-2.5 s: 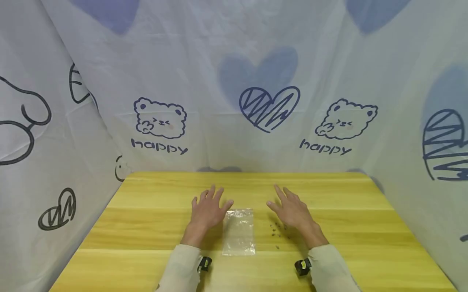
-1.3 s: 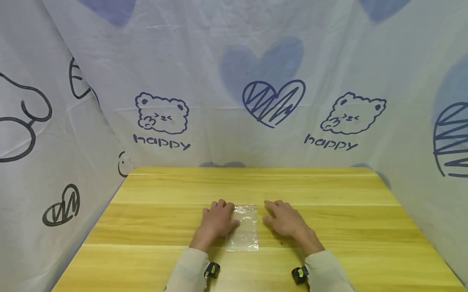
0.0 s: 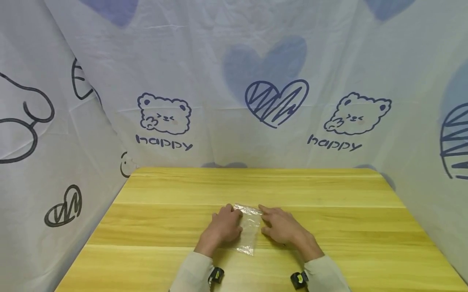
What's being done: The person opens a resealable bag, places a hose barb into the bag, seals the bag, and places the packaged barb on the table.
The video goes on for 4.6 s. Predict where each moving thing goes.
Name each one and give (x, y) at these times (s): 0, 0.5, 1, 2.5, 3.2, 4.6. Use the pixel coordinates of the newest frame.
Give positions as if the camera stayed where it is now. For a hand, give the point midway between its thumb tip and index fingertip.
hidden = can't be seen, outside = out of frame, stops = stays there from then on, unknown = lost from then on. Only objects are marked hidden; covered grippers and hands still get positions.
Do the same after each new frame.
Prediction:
clear resealable plastic bag: (248, 229) (249, 225) (252, 219) stops
left hand: (241, 218) (244, 220) (245, 222) (253, 213) (255, 216) (247, 211)

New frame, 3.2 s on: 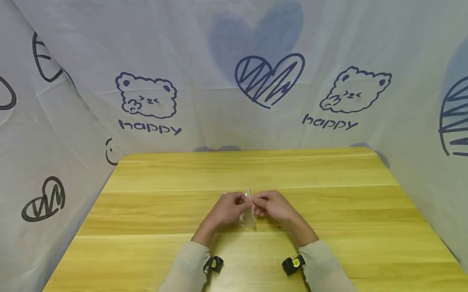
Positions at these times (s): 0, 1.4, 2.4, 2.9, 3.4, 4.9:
left hand: (249, 202) (240, 198) (247, 201) stops
right hand: (249, 199) (259, 198) (257, 199) (252, 205) stops

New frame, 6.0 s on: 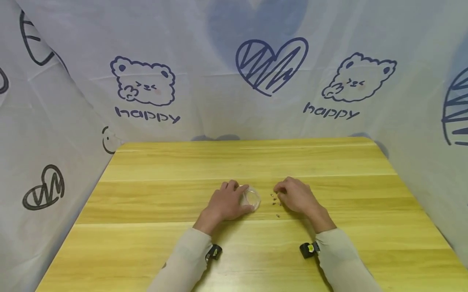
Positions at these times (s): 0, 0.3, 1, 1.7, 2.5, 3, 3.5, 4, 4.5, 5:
small brass hose barb: (276, 193) (276, 193) (260, 192) (251, 197) stops
small brass hose barb: hidden hidden hidden hidden hidden (281, 196) (280, 196) (270, 192) (256, 193) (252, 195)
right hand: (272, 191) (272, 191) (258, 189) (249, 195) (272, 188) (278, 192) (277, 194) (267, 190) (254, 191) (250, 194)

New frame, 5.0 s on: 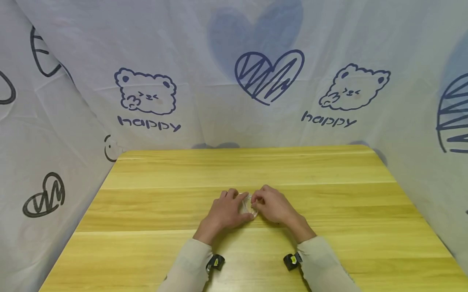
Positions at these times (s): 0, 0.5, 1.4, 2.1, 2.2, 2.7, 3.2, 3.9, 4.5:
small brass hose barb: hidden hidden hidden (286, 204) (286, 204) (284, 203) (268, 199) (255, 200) (251, 204)
right hand: (250, 201) (253, 199) (278, 199) (282, 202) (282, 203) (281, 202) (266, 198) (252, 199) (250, 201)

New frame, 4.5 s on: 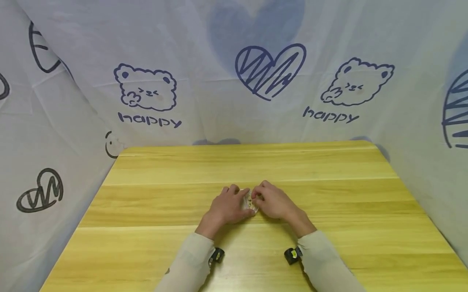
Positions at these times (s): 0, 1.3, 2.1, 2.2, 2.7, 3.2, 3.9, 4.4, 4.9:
small brass hose barb: hidden (285, 200) (283, 202) (283, 202) (273, 198) (258, 198) (253, 199) (251, 204) hidden
right hand: (251, 197) (281, 195) (279, 199) (279, 199) (270, 196) (255, 196) (252, 196) (267, 192) (270, 195)

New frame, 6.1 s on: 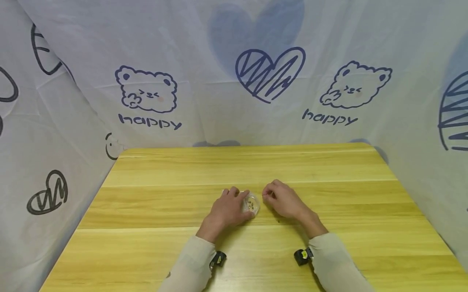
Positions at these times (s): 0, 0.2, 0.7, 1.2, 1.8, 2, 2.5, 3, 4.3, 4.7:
small brass hose barb: (263, 195) (258, 196) (252, 200) (251, 204) hidden hidden hidden hidden hidden hidden
small brass hose barb: (275, 204) (275, 204) (275, 204) (275, 204) (275, 204) (275, 204) (276, 202) (274, 200) (252, 200) (251, 205)
right hand: (261, 194) (256, 195) (249, 197) (259, 193) (272, 197) (273, 200) (273, 201) (270, 199) (250, 197) (262, 195)

